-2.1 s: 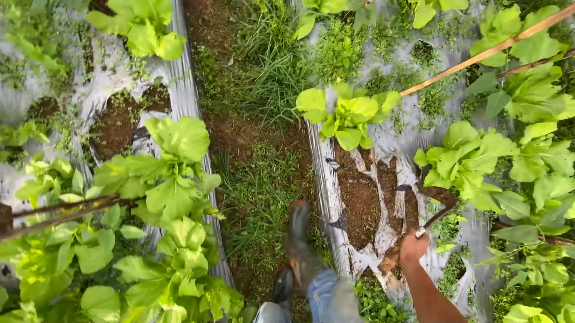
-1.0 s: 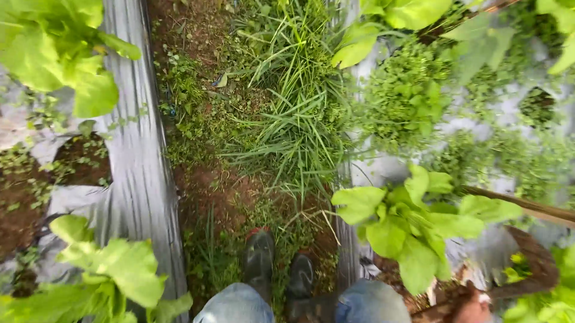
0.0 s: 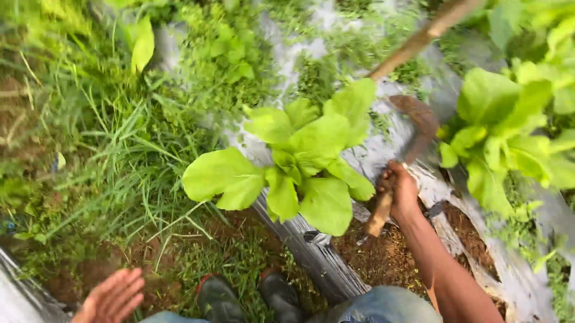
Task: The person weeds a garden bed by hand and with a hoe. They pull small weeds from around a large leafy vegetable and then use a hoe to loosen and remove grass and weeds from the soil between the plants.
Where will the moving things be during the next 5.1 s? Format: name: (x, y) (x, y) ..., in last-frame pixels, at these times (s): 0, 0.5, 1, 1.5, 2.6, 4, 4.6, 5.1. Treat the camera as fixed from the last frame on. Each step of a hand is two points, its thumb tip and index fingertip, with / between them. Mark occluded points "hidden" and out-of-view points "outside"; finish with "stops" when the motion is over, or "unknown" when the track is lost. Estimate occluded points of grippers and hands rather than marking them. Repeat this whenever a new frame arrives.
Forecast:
wooden-handled sickle: (406, 160) (411, 171) (405, 174) stops
small sprig of weeds: (379, 121) (379, 121) (379, 121) (398, 116) hidden (394, 109) (388, 117) (366, 167)
left hand: (91, 293)/(123, 261) (337, 295)/(333, 251) (380, 189)/(371, 156) (384, 171)/(364, 140) (378, 175)/(367, 141) (385, 173)/(364, 141) (360, 169)/(347, 160) (314, 137)/(309, 120)
right hand: (391, 166)/(393, 175) (410, 187)/(407, 195) (390, 142)/(393, 126) (403, 115)/(399, 114) (356, 93)/(351, 83) (389, 120)/(389, 115) (379, 126)/(384, 115) (360, 178)/(355, 167)

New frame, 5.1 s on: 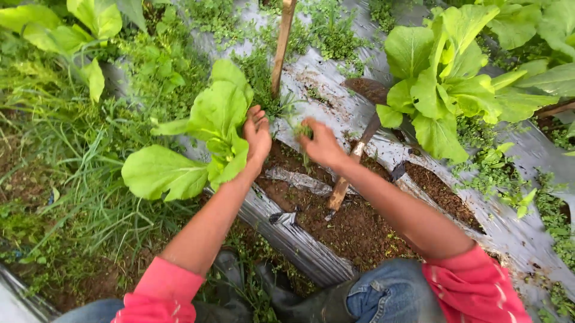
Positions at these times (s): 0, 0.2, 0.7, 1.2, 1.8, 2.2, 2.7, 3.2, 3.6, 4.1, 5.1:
wooden-handled sickle: (364, 140) (364, 140) (367, 138) (364, 133) (331, 141) (325, 139) (314, 140) (315, 136) (316, 137) (360, 119) (350, 132)
small sprig of weeds: (303, 135) (250, 243) hidden hidden hidden hidden hidden hidden hidden hidden hidden
tuft of thin grass: (282, 106) (282, 106) (282, 106) (282, 106) (278, 103) (279, 101) (276, 102) (270, 99) (267, 103) (290, 123) hidden
left hand: (266, 120)/(258, 106) (269, 111)/(261, 100) (297, 117)/(268, 102) (288, 107)/(271, 100) (256, 98)/(262, 107) (271, 104)/(266, 110) (269, 103)/(263, 102) (276, 102)/(261, 99) (274, 101)/(255, 98) (285, 143)/(283, 131) (269, 228)/(270, 200)
right hand: (298, 145)/(294, 137) (273, 223)/(264, 203) (335, 162)/(353, 162) (336, 162)/(345, 155) (316, 170)/(317, 165) (310, 168)/(310, 164) (302, 170)/(303, 166) (306, 164)/(311, 160) (305, 162)/(313, 159) (341, 143)/(342, 146) (288, 142)/(283, 127)

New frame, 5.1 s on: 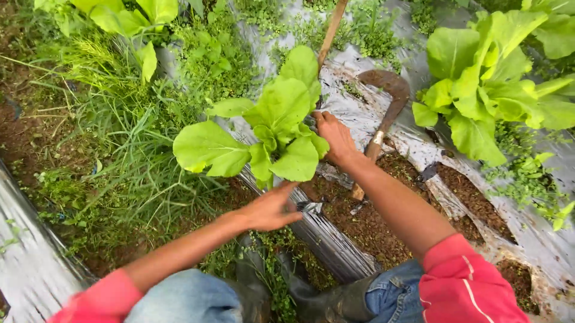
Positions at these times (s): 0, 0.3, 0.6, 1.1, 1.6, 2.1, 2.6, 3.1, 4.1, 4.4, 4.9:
handful of small-leaved weeds: hidden hidden hidden hidden hidden hidden (263, 128) (269, 135) (275, 109) (282, 122) (278, 127)
left hand: (300, 212)/(302, 186) (309, 165)/(299, 148) (300, 161)/(277, 129) (303, 158)/(280, 142) (298, 177)/(296, 162) (264, 177)/(258, 153) (301, 184)/(289, 136) (301, 186)/(304, 152) (293, 192)/(300, 153) (295, 193)/(302, 155) (289, 189)/(297, 152)
right hand: (322, 134)/(319, 120) (303, 120)/(306, 102) (302, 102)/(303, 105) (299, 137)/(292, 125) (304, 133)/(296, 132) (317, 140)/(318, 136) (366, 100)/(361, 102) (272, 148)/(277, 125) (273, 117)/(276, 112) (295, 126)/(296, 122) (290, 129)/(292, 125)

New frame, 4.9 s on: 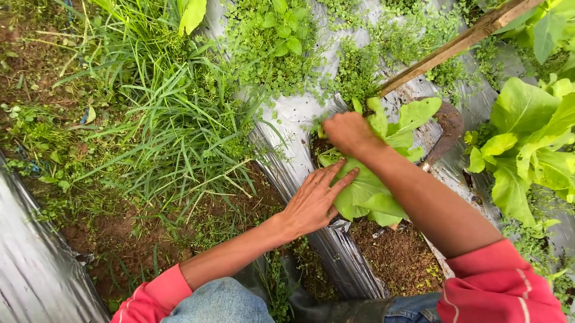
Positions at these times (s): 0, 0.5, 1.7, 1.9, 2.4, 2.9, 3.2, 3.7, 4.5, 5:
handful of small-leaved weeds: (319, 129) (314, 129) (320, 132) (315, 130) (309, 142) (318, 131) (251, 135) hidden hidden hidden
left hand: (331, 206)/(357, 172) (330, 209)/(353, 181) (327, 204)/(356, 171) (328, 204)/(348, 170) (308, 181)/(303, 148) (301, 184)/(304, 153) (307, 206)/(312, 178) (299, 162)/(310, 146) (350, 106)/(352, 120) (344, 124)/(355, 107)
right hand: (335, 136)/(337, 133) (316, 142)/(322, 140) (325, 136)/(328, 138) (316, 134)/(320, 135) (315, 162)/(320, 153) (326, 139)/(319, 132) (257, 161)/(251, 140) (398, 192)/(384, 186) (350, 118)/(360, 106) (347, 126)/(354, 100)

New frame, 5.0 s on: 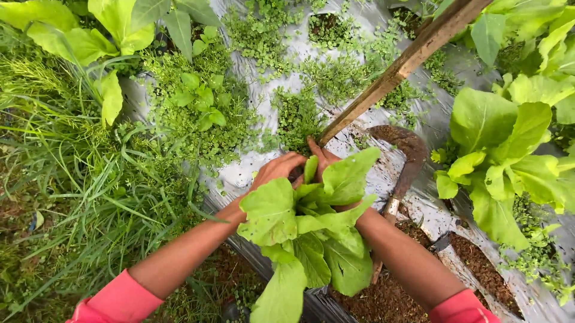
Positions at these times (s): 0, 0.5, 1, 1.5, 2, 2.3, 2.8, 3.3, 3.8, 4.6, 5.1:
bushy clump of weeds: (298, 118) (298, 118) (298, 118) (298, 118) (298, 118) (298, 118) (292, 119) (286, 113) (312, 105) (312, 104) (296, 120)
left hand: (296, 181)/(304, 161) (288, 167)/(288, 149) (299, 146)/(292, 143) (299, 164)/(292, 158) (286, 151)/(288, 138) (284, 151)/(285, 139) (283, 152)/(283, 138) (282, 151)/(282, 137) (283, 151)/(284, 136) (286, 151)/(287, 136) (288, 154)/(287, 135)
right hand: (310, 170)/(311, 142) (315, 173)/(317, 158) (326, 173)/(322, 157) (307, 183)/(305, 156) (334, 159)/(325, 136) (319, 135)/(320, 132) (312, 131)/(306, 113) (303, 124)/(293, 102) (307, 122)/(312, 93) (312, 118)/(306, 103) (314, 112)/(299, 111)

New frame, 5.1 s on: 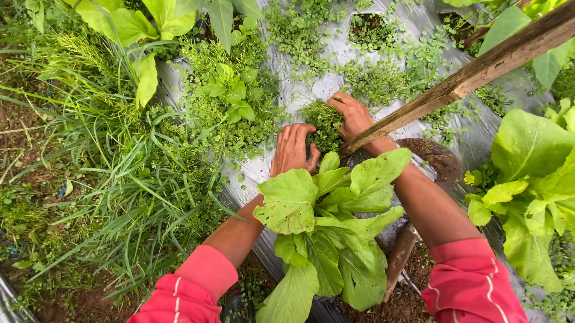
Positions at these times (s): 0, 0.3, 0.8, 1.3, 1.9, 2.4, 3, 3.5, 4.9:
bushy clump of weeds: (323, 117) (352, 108) (328, 105) (320, 107) (316, 114) (330, 104) (327, 112) (310, 114) (320, 112)
right hand: (343, 111)/(329, 108) (340, 120)/(341, 103) (327, 115)/(324, 104) (332, 115)/(322, 97) (327, 126)/(315, 105) (331, 119)/(324, 106) (330, 127)/(318, 118) (328, 116)/(309, 104) (324, 123)/(317, 107)

